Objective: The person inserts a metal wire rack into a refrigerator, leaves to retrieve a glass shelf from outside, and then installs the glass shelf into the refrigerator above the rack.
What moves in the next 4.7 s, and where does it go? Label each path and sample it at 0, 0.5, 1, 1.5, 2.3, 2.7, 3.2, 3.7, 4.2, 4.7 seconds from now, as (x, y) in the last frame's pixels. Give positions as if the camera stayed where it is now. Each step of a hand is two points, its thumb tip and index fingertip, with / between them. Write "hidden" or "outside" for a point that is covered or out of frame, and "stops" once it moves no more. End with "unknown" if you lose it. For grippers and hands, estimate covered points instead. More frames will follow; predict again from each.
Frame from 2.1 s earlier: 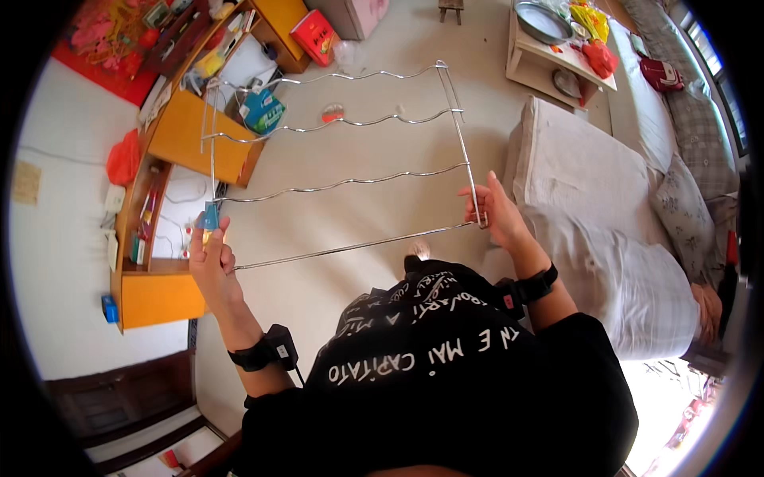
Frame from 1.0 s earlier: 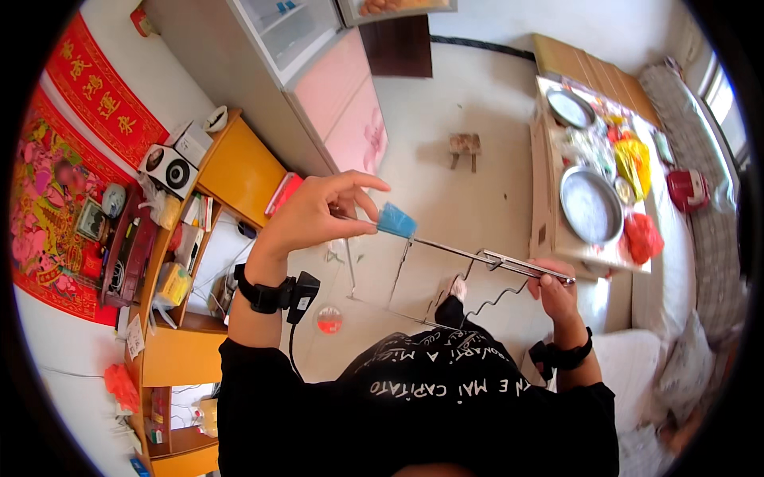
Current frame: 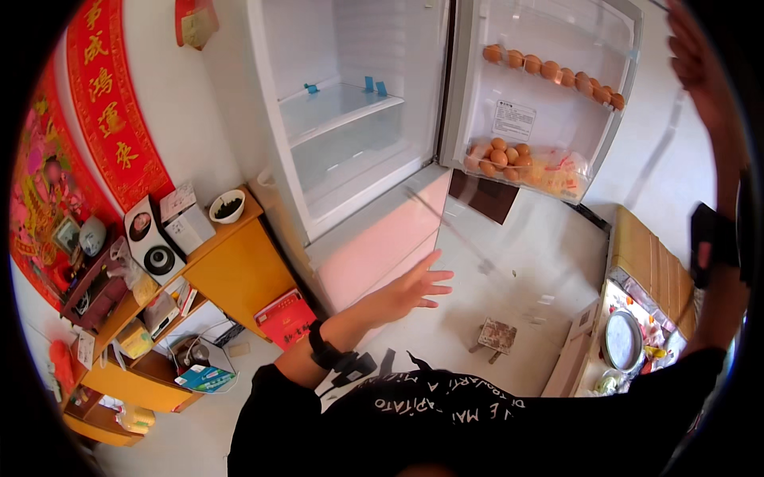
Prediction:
wavy metal wire rack: (531, 281) (402, 73) (388, 44) (376, 57) (374, 61) (378, 57) (367, 61) (363, 67) (367, 65) (370, 66)
left hand: (421, 281)/(425, 255) (338, 189)/(311, 166) (268, 133)/(251, 111) (263, 112)/(246, 99) (260, 126)/(254, 110) (253, 113)/(245, 97) (253, 104)/(244, 89) (255, 100)/(250, 83) (255, 99)/(254, 84) (265, 100)/(261, 84)

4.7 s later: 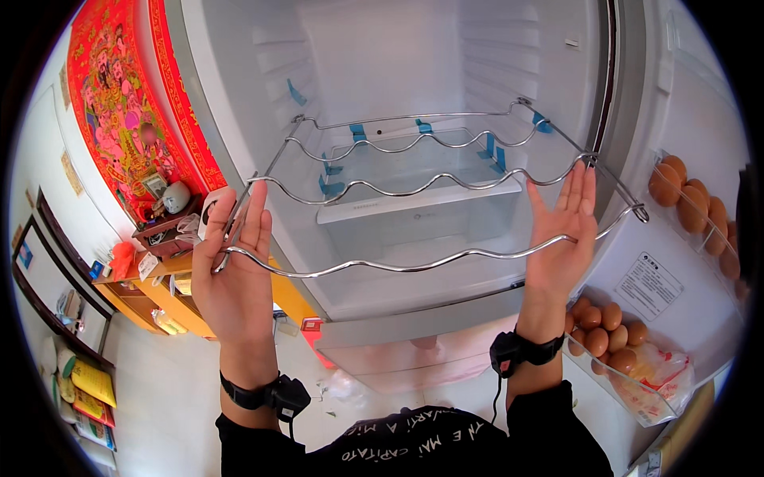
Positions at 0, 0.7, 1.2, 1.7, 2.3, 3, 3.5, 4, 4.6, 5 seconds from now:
wavy metal wire rack: (420, 176) (413, 179) (412, 187) (416, 203) (396, 210) (394, 200) (396, 194) (397, 215) (412, 209) (403, 198)
left hand: (208, 231)/(231, 189) (221, 234)/(243, 195) (236, 246)/(256, 209) unknown
right hand: (591, 206)/(590, 168) (586, 213)/(560, 174) (573, 207)/(547, 169) (571, 242)/(553, 191) (566, 241)/(545, 197) (588, 242)/(563, 193) (579, 232)/(557, 189) (567, 257)/(546, 214) unknown

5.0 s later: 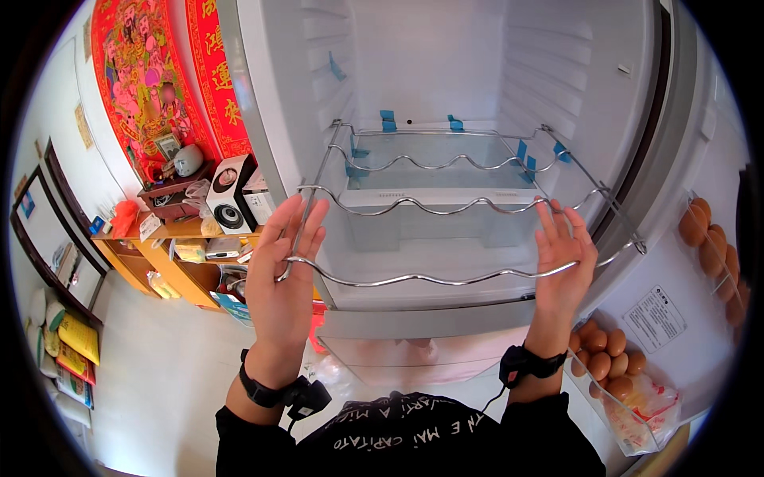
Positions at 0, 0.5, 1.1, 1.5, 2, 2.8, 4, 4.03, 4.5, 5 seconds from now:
wavy metal wire rack: (448, 196) (458, 182) (457, 176) (452, 166) (448, 156) (428, 147) (415, 145) stops
left hand: (275, 238)/(296, 197) (290, 220)/(306, 185) (296, 210)/(311, 178) (310, 186)/(321, 162) (318, 203)/(307, 177) (359, 212)/(329, 169) (419, 202)/(399, 163) (423, 209)/(405, 169) (374, 268)/(352, 218) (329, 281)/(313, 226)
right hand: (587, 233)/(567, 205) (570, 217)/(554, 196) (573, 204)/(553, 186) (558, 182)/(545, 169) (535, 174)/(528, 160) (533, 148)/(518, 149) (578, 318)/(560, 304) (578, 319)/(560, 304) (547, 367)/(537, 304) outside

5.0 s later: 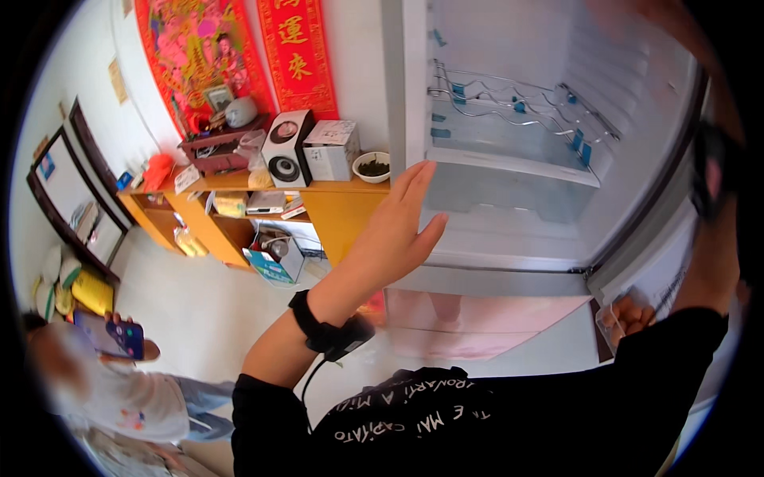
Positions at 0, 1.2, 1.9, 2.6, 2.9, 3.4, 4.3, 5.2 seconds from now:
wavy metal wire rack: (519, 107) (493, 90) (502, 103) (529, 109) (552, 118) (571, 121) (513, 109) (507, 106)
left hand: (442, 217)/(432, 164) (318, 156)/(314, 154) (343, 171)/(342, 162) (335, 171)/(328, 161) (334, 167)/(330, 149) (331, 155)/(330, 138) (370, 153)/(368, 137) (501, 137)/(489, 101)
right hand: outside (538, 75)/(523, 77) (530, 101)/(528, 97) (521, 106)/(522, 104) (524, 106)/(523, 108) (526, 106)/(524, 110) (518, 107)/(519, 110) (535, 103)/(531, 106)

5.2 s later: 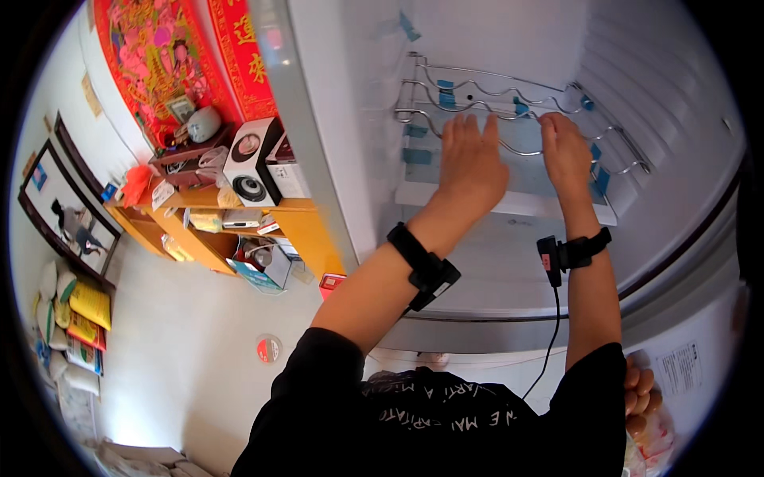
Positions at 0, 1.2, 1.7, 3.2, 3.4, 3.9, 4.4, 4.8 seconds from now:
left hand: (503, 163)/(490, 114) (493, 195)/(490, 149) (491, 211)/(493, 189) unknown
right hand: (552, 119)/(547, 120) (578, 112)/(576, 103) (600, 88)/(598, 88) (586, 108)/(585, 101) (585, 108)/(585, 102) (586, 99)/(580, 93) (598, 112)/(593, 104) (603, 110)/(595, 106)

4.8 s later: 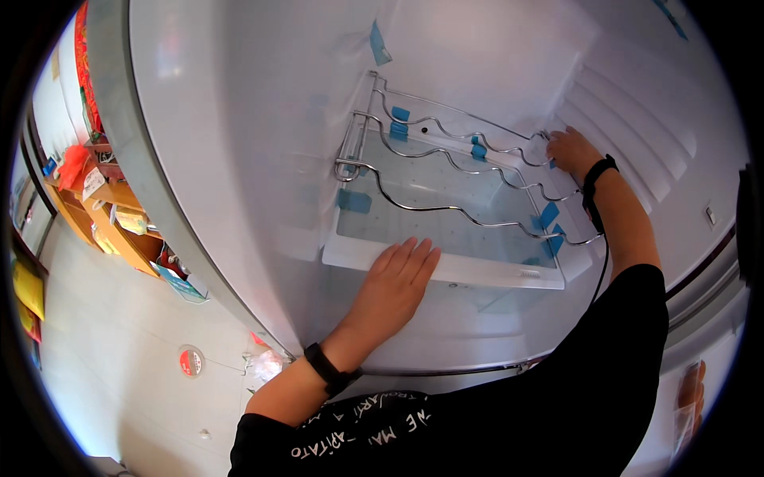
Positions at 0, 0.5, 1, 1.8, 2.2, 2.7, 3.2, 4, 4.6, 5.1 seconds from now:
wavy metal wire rack: (456, 161) (462, 161) (462, 161) (462, 161) (462, 161) (462, 161) (464, 160) (479, 165) (475, 166) (468, 164)
right hand: (563, 161)/(553, 156) (548, 158)/(545, 146) (547, 156)/(546, 147) (548, 137)/(545, 129) (560, 119)/(548, 120) (516, 220)/(514, 212) (536, 165)/(540, 155) (546, 159)/(543, 160) (543, 160)/(548, 158) (533, 161)/(536, 170)

